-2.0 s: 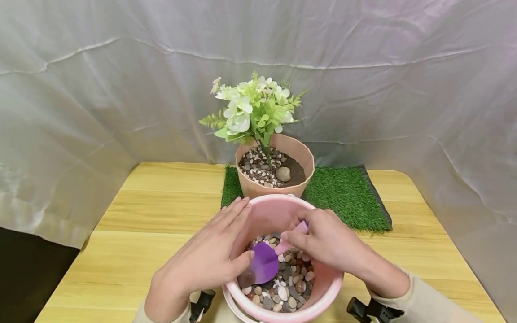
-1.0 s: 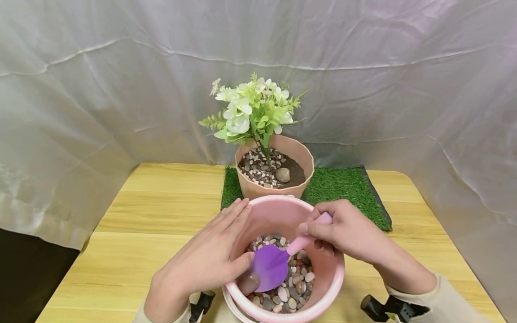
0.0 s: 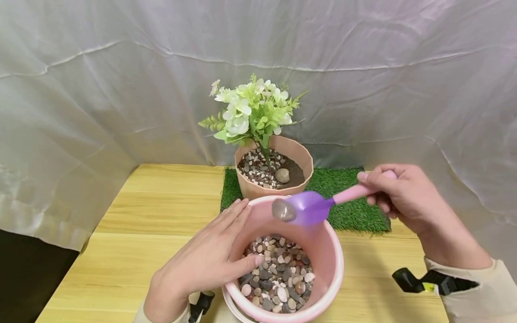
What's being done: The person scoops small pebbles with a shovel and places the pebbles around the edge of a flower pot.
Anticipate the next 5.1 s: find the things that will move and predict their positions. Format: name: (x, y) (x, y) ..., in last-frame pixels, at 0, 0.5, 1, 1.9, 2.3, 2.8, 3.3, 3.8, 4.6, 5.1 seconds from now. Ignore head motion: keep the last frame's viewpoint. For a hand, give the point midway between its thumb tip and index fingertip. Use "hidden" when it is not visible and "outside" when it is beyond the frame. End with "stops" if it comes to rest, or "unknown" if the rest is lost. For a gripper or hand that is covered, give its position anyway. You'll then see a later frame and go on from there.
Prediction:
purple shovel with pink handle: (331, 202) (327, 164) (322, 163) (315, 158) (323, 168) (320, 202) (296, 233) (290, 244) (288, 248) (280, 253)
large gray-brown stone: (284, 211) (289, 167) (285, 173) (275, 177) stops
right hand: (360, 183) (352, 150) (343, 148) (330, 143) (349, 154) (342, 190) (305, 221) (300, 231) (292, 232) (287, 239)

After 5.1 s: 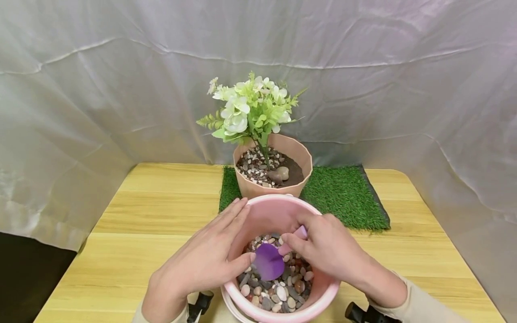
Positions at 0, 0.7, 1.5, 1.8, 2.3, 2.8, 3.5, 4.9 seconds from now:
purple shovel with pink handle: (279, 252) (275, 261) (273, 263) (275, 260) (277, 264) (284, 260) (298, 254) (326, 221)
scoopful of small mixed pebbles: hidden hidden hidden hidden (250, 286) (251, 286) (254, 280) (278, 229)
right hand: (286, 238) (286, 242) (282, 245) (286, 242) (290, 244) (298, 240) (321, 232) (358, 204)

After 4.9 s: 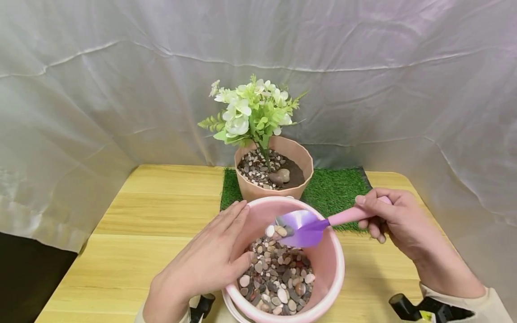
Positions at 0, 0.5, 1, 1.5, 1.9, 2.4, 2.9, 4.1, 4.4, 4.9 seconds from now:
purple shovel with pink handle: (327, 223) (337, 176) (341, 164) (341, 161) (338, 160) (338, 160) (336, 173) (304, 242) (295, 249) (296, 237)
scoopful of small mixed pebbles: (279, 231) (290, 172) (303, 165) (305, 167) (291, 184) stops
right hand: (359, 206) (368, 165) (368, 151) (364, 147) (363, 144) (361, 146) (371, 159) (311, 236) (301, 242) (306, 237)

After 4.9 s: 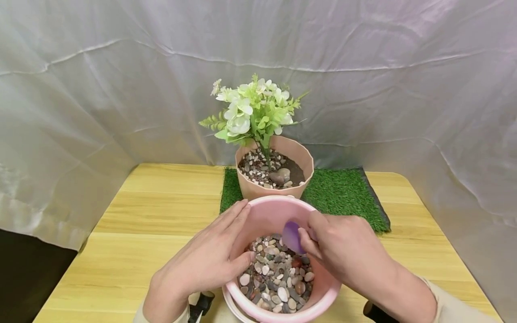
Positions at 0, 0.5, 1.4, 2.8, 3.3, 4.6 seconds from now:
purple shovel with pink handle: (296, 236) (296, 246) (291, 244) (284, 242) (279, 243) (270, 257)
right hand: (306, 235) (301, 242) (299, 238) (288, 237) (283, 232) (281, 241)

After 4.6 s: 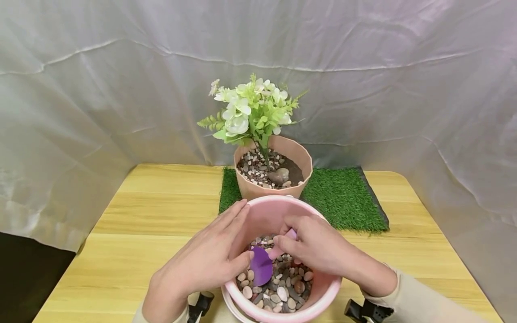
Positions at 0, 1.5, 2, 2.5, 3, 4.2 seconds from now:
purple shovel with pink handle: (269, 257) (270, 254) (275, 250) (283, 250) (300, 250) (340, 205)
scoopful of small mixed pebbles: hidden hidden (246, 274) (248, 279) (256, 276) (292, 213)
right hand: (280, 241) (279, 237) (288, 228) (301, 227) (319, 226) (371, 184)

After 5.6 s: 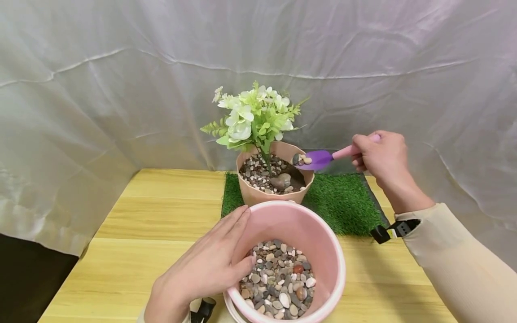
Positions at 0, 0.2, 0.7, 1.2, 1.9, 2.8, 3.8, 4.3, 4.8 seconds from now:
purple shovel with pink handle: (332, 156) (330, 154) (328, 151) (326, 155) (309, 225) hidden hidden (311, 243) (304, 248)
scoopful of small mixed pebbles: (301, 160) (298, 160) (280, 172) stops
right hand: (354, 148) (349, 145) (346, 140) (348, 141) (323, 215) (306, 236) (305, 242) (313, 229) (304, 235)

